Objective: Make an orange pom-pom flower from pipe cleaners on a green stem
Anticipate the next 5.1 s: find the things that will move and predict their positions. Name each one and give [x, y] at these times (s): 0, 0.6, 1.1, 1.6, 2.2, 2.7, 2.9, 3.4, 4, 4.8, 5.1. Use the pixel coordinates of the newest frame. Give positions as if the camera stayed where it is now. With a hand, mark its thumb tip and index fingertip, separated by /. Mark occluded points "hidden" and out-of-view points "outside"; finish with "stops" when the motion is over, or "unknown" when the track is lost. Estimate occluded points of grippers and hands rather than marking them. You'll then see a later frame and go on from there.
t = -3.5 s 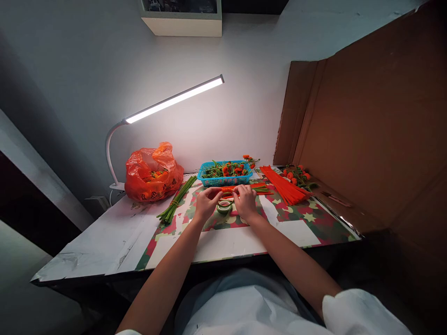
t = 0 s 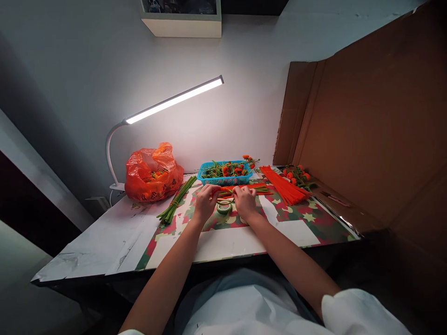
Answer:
green stem with orange pipe cleaner: [226, 190] [227, 190] [225, 191] [225, 191] [225, 188] [225, 189] [226, 189] [227, 190] [226, 189] [219, 178] [219, 179]

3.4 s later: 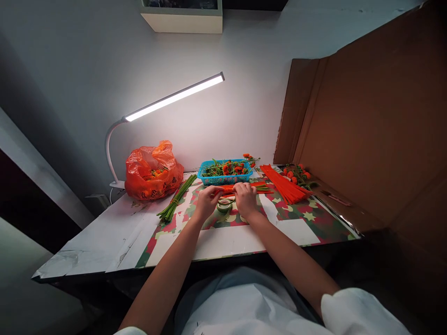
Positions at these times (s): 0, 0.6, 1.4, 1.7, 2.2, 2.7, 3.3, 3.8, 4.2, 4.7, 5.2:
green stem with orange pipe cleaner: [227, 189] [226, 187] [219, 176] [220, 177] [219, 178] [217, 178] [224, 183] stops
left hand: [223, 192]/[224, 191] [219, 186]/[221, 186] [220, 187]/[219, 188] [220, 187]/[220, 187] [215, 184]/[216, 184] [211, 181]/[215, 181] [220, 188]/[215, 182] [221, 188]/[223, 187] [219, 186]/[221, 186] [217, 185]/[218, 186] [215, 183]/[217, 186]
right hand: [237, 191]/[232, 192] [234, 191]/[232, 192] [228, 191]/[228, 192] [227, 190]/[228, 190] [231, 185]/[230, 190] [227, 193]/[228, 182] [236, 183]/[233, 186] [236, 186]/[234, 189] [230, 186]/[231, 190] [232, 185]/[233, 189] [235, 184]/[234, 188]

